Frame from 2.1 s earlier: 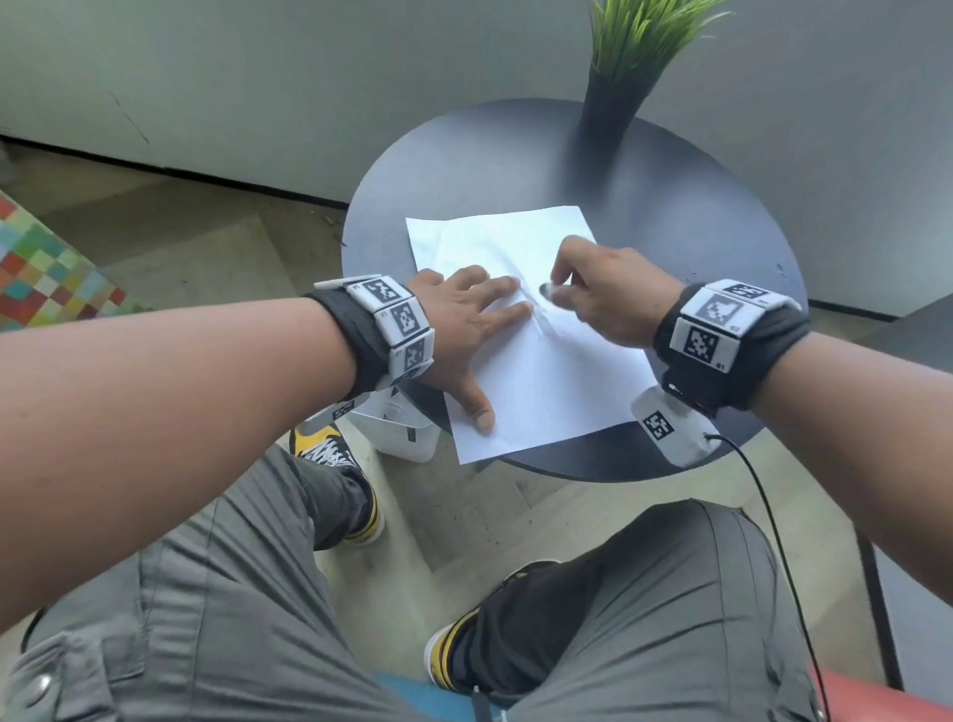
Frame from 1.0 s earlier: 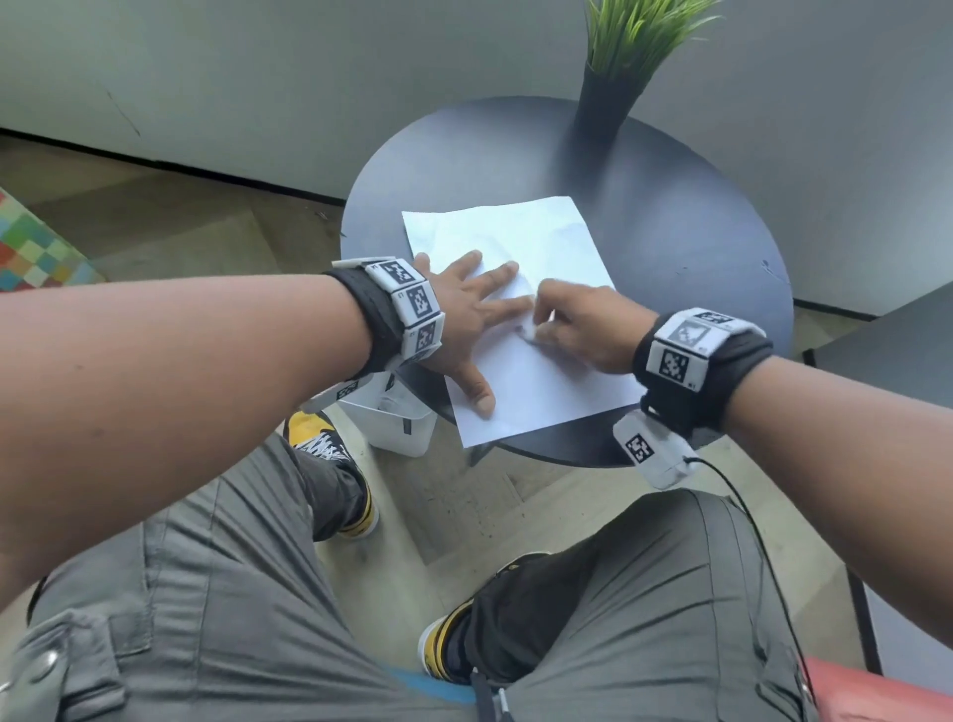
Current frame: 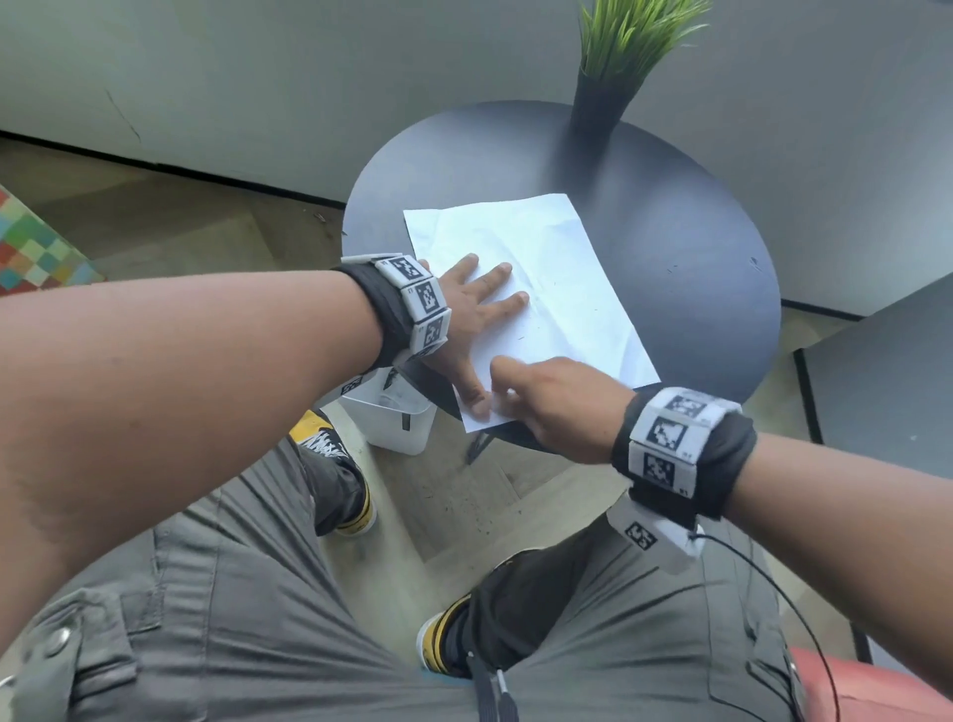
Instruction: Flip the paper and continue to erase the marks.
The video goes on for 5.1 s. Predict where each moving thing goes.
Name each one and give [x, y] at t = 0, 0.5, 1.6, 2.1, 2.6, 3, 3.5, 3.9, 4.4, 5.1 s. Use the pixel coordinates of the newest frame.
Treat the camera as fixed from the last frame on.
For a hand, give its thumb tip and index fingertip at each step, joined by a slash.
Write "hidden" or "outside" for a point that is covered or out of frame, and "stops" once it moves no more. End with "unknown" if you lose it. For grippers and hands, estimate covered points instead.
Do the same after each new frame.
white sheet of paper: [526, 307] [526, 307] [526, 307] [526, 310] [541, 344] [529, 368] [526, 371] [517, 377] stops
small white eraser: [499, 402] [547, 342] [552, 320] [552, 324] [565, 359] [616, 327] [566, 283] [530, 348] [574, 302] [573, 316]
left hand: [486, 414]/[521, 288] [482, 417]/[535, 298] [483, 417]/[540, 298] [483, 418]/[540, 301] [526, 418]/[532, 319] [468, 381]/[475, 295] [531, 401]/[527, 280] [516, 411]/[533, 286] [514, 413]/[550, 286] [515, 416]/[549, 287]
right hand: [502, 408]/[512, 401] [541, 339]/[560, 342] [551, 317]/[570, 317] [558, 324]/[575, 328] [553, 355]/[575, 366] [610, 326]/[619, 319] [558, 281]/[573, 283] [529, 341]/[537, 336] [573, 300]/[581, 300] [572, 315]/[581, 313]

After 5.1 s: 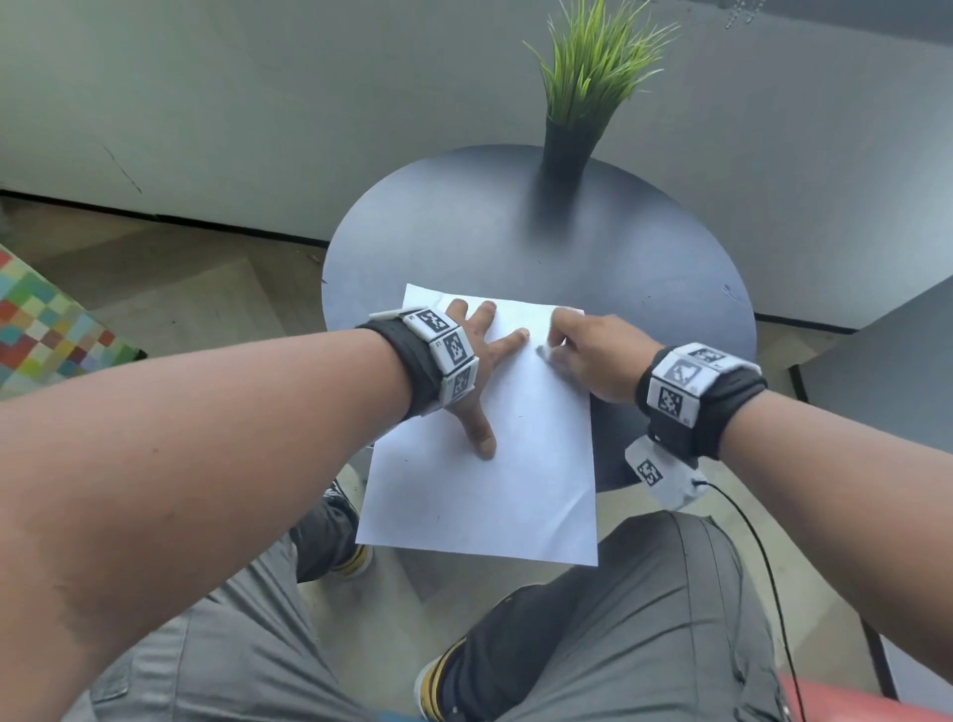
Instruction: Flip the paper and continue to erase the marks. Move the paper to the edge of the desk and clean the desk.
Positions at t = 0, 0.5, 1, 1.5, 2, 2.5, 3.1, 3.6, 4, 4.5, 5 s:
white sheet of paper: [485, 421] [535, 404] [534, 350] [540, 350] [508, 339] [462, 326] [473, 344] [514, 136] [514, 209] [554, 185] [499, 193]
small white eraser: [545, 353] [533, 361] [517, 373] [491, 425] [620, 371] [647, 377] stops
left hand: [491, 455]/[523, 325] [494, 370]/[482, 327] [466, 428]/[475, 345] [466, 446]/[471, 347] [467, 446]/[445, 370] [415, 353]/[366, 301] [415, 366]/[404, 312] [384, 208]/[351, 221] [413, 278]/[402, 282] [478, 240]/[491, 205] [445, 241]/[434, 229]
right hand: [544, 352]/[555, 349] [530, 358]/[535, 355] [511, 370]/[527, 368] [490, 420]/[512, 419] [608, 369]/[631, 377] [552, 394]/[562, 388] [543, 363]/[554, 364] [668, 196]/[665, 219] [624, 295]/[620, 302] [564, 267]/[567, 264] [590, 267]/[606, 276]

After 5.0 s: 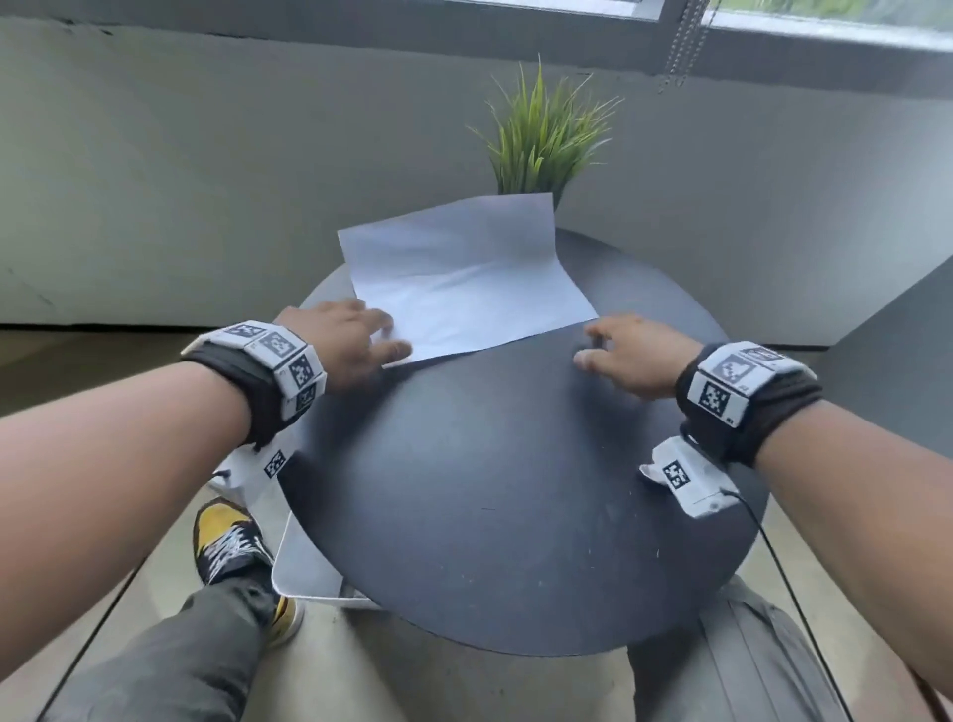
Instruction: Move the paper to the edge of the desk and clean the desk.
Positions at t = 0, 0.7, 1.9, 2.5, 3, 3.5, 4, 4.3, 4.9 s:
white sheet of paper: [462, 283] [463, 299] [431, 288] [402, 283] stops
small white eraser: [652, 472] [666, 482] [649, 323] stops
left hand: [408, 344]/[392, 327] [455, 410]/[445, 345] [509, 376]/[482, 338] [602, 455]/[572, 374] [430, 535]/[373, 455] [424, 535]/[385, 482] [418, 418]/[355, 384] [493, 452]/[498, 424] [521, 490]/[496, 409]
right hand: [575, 354]/[592, 359] [677, 495]/[674, 474] [641, 482]/[613, 411] [651, 489]/[668, 416] [633, 515]/[668, 464] [565, 571]/[597, 494] [566, 437]/[601, 417] [560, 459]/[540, 433] [585, 518]/[595, 447]

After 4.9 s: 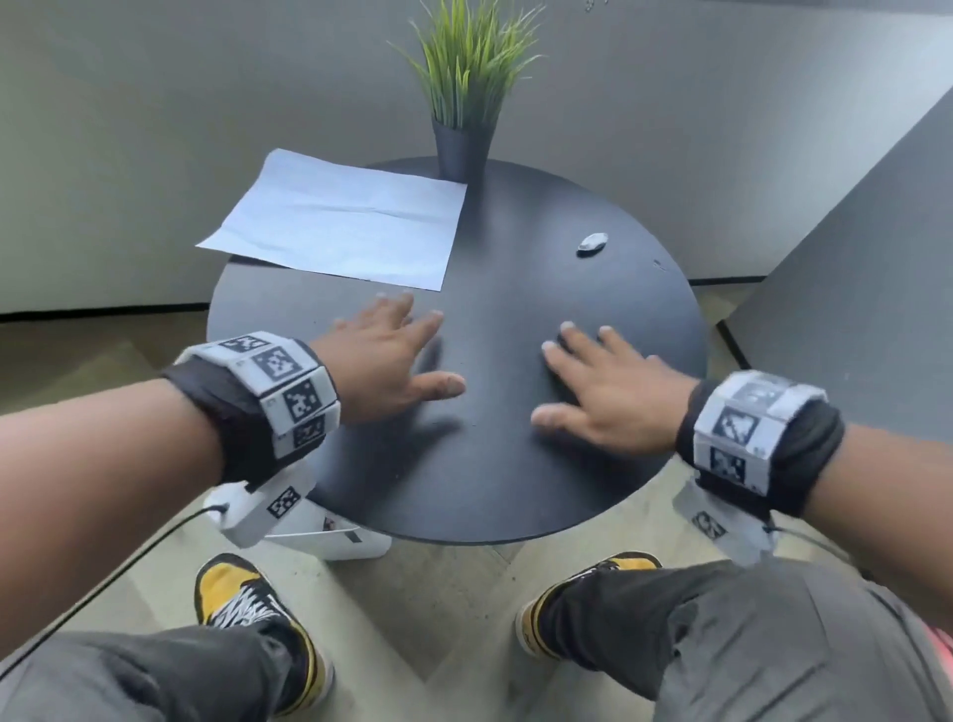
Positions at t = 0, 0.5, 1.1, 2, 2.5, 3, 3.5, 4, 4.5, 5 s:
white plastic waste bin: [331, 533] [331, 533] [331, 533] [334, 599] [306, 572] [295, 553] [293, 559] stops
left hand: [469, 392]/[444, 329] [494, 424]/[489, 377] [286, 486]/[269, 509] [242, 578]/[252, 557] [208, 558]/[245, 518] [199, 537]/[239, 479] [210, 537]/[249, 480] [224, 537]/[257, 483] [193, 542]/[242, 492] [206, 533]/[252, 478]
right hand: [533, 414]/[543, 357] [498, 510]/[476, 447] [545, 446]/[584, 381] [351, 559]/[385, 440] [349, 470]/[397, 383] [458, 384]/[511, 331] [496, 336]/[531, 289] [447, 319]/[493, 290] [318, 401]/[324, 347] [354, 384]/[369, 330]

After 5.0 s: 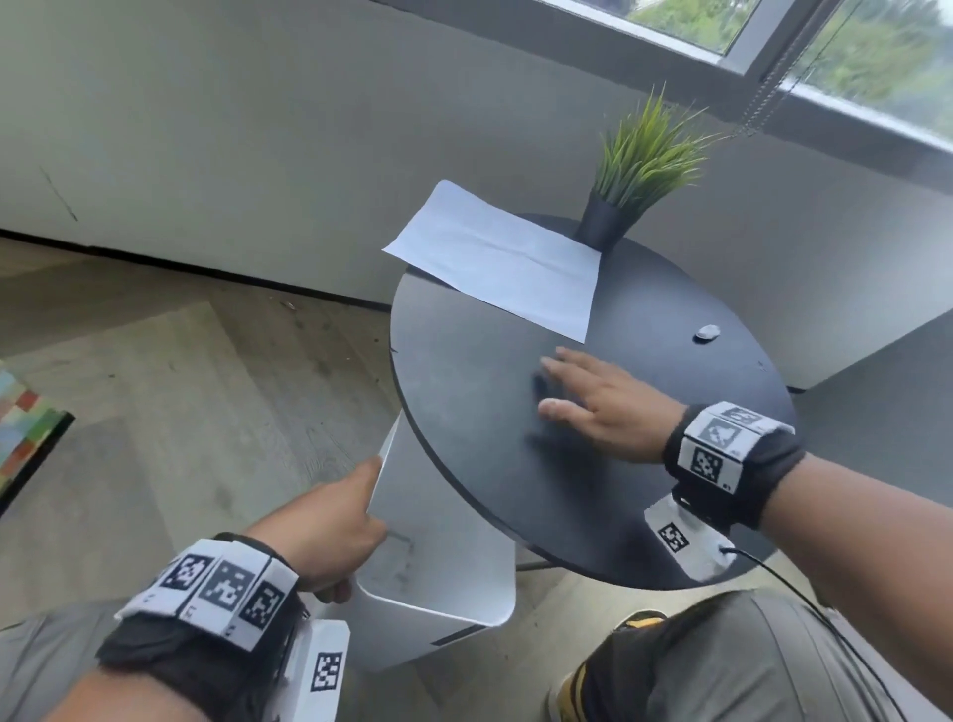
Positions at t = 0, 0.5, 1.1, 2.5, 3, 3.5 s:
left hand: [372, 517]/[406, 474] [372, 511]/[402, 478] [375, 511]/[407, 476] [369, 516]/[392, 486] stops
right hand: [535, 414]/[535, 367] [598, 480]/[635, 437] [482, 531]/[472, 445] [503, 531]/[501, 448] [482, 523]/[478, 422] [525, 653]/[488, 577]

